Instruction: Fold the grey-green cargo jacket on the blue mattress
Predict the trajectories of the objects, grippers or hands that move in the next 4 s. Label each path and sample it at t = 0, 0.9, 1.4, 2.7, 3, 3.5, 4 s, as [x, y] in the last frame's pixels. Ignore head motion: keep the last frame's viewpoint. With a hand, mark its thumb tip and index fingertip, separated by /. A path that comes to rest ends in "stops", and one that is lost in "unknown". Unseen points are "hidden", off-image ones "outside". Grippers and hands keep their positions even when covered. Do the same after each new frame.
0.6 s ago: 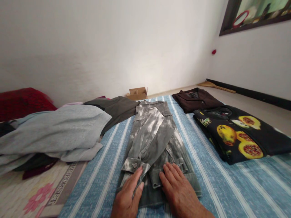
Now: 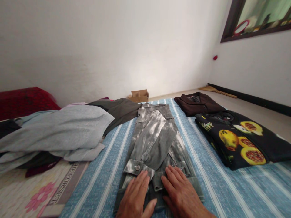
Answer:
left hand: [150, 199]/[152, 178] [159, 192]/[160, 176] [155, 189]/[160, 177] [156, 188]/[160, 177] [155, 189]/[160, 178] [148, 195]/[159, 179] [141, 193]/[154, 173]
right hand: [163, 193]/[161, 179] [181, 157]/[179, 150] [181, 152]/[181, 146] [180, 152]/[182, 154] [179, 151]/[181, 151] [175, 136]/[177, 135] [172, 134]/[174, 137]

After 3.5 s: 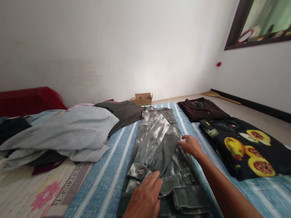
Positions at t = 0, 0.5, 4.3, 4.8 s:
grey-green cargo jacket: [161, 151] [161, 151] [159, 146] [159, 145]
left hand: [152, 201]/[163, 184] [145, 198]/[158, 178] unknown
right hand: [179, 141]/[181, 140] [176, 139]/[178, 142] [169, 129]/[172, 131] [168, 129]/[170, 130]

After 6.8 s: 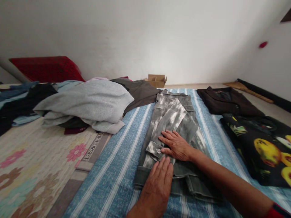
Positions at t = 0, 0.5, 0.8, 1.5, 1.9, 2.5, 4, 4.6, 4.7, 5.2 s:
grey-green cargo jacket: [175, 133] [175, 133] [175, 133] [175, 133] [175, 133] [175, 133] [176, 128] [175, 127] stops
left hand: [164, 181]/[173, 166] [155, 183]/[166, 163] [153, 181]/[165, 165] [157, 181]/[168, 168] [153, 191]/[169, 168] [152, 185]/[166, 166] [166, 155]/[166, 156] [162, 157]/[166, 153] [162, 156]/[166, 156] [156, 158]/[170, 135]
right hand: [161, 151]/[159, 137] [191, 195]/[186, 175] [194, 185]/[189, 183] [190, 187]/[184, 186] [189, 193]/[178, 181] [186, 185]/[175, 173] [171, 167]/[173, 150] [172, 156]/[174, 157] [171, 156]/[173, 155] [169, 156]/[171, 156]

